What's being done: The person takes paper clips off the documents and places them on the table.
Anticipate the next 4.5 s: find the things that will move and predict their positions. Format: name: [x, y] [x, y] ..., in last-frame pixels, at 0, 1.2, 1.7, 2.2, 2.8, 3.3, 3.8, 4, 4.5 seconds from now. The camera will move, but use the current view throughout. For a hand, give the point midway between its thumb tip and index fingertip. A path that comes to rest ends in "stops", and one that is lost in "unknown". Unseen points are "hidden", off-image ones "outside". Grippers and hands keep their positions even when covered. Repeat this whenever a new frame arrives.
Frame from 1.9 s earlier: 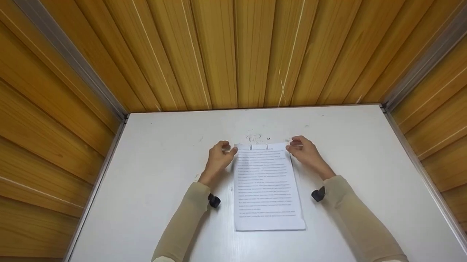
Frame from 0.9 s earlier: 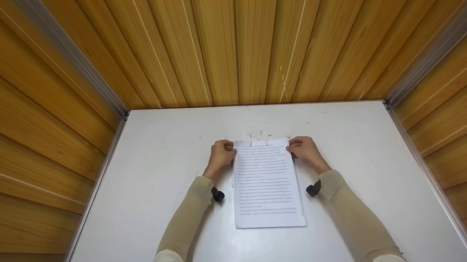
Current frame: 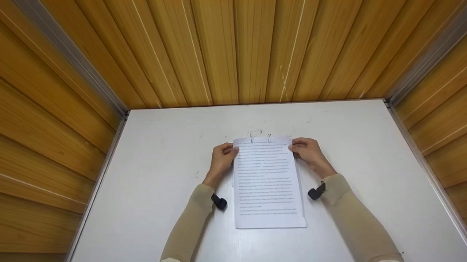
right hand: [294, 147] [285, 137] [274, 140] [272, 143] [273, 144] [273, 144] [274, 142] stops

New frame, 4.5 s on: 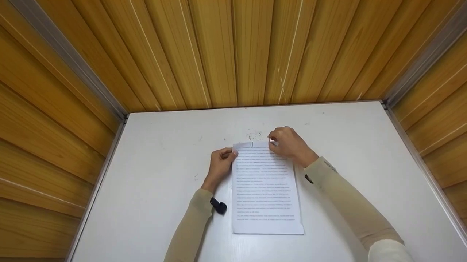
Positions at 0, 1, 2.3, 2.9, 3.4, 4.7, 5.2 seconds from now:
paper clip: [270, 140] [269, 140] [270, 138] [284, 136] [300, 142] [304, 150] [303, 151]
right hand: [274, 143] [275, 139] [274, 137] [288, 133] [306, 140] [307, 148] [295, 132]

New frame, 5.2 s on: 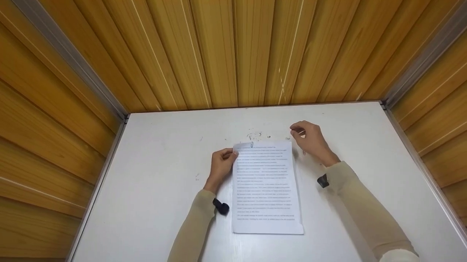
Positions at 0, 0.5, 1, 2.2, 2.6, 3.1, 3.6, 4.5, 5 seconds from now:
right hand: [295, 133] [271, 136] [260, 143] [254, 146] [254, 146] [255, 146] [255, 145] [255, 143] [254, 141]

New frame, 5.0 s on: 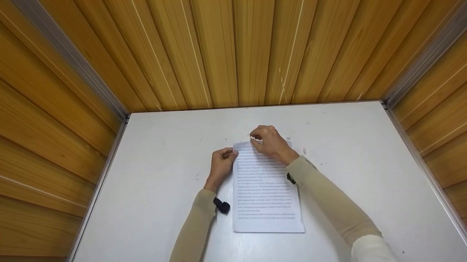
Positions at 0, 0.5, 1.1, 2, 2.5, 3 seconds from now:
paper clip: [252, 139] [253, 140] [253, 140] [256, 137] [265, 135] [285, 133]
right hand: [254, 140] [256, 139] [256, 139] [259, 136] [270, 134] [290, 130]

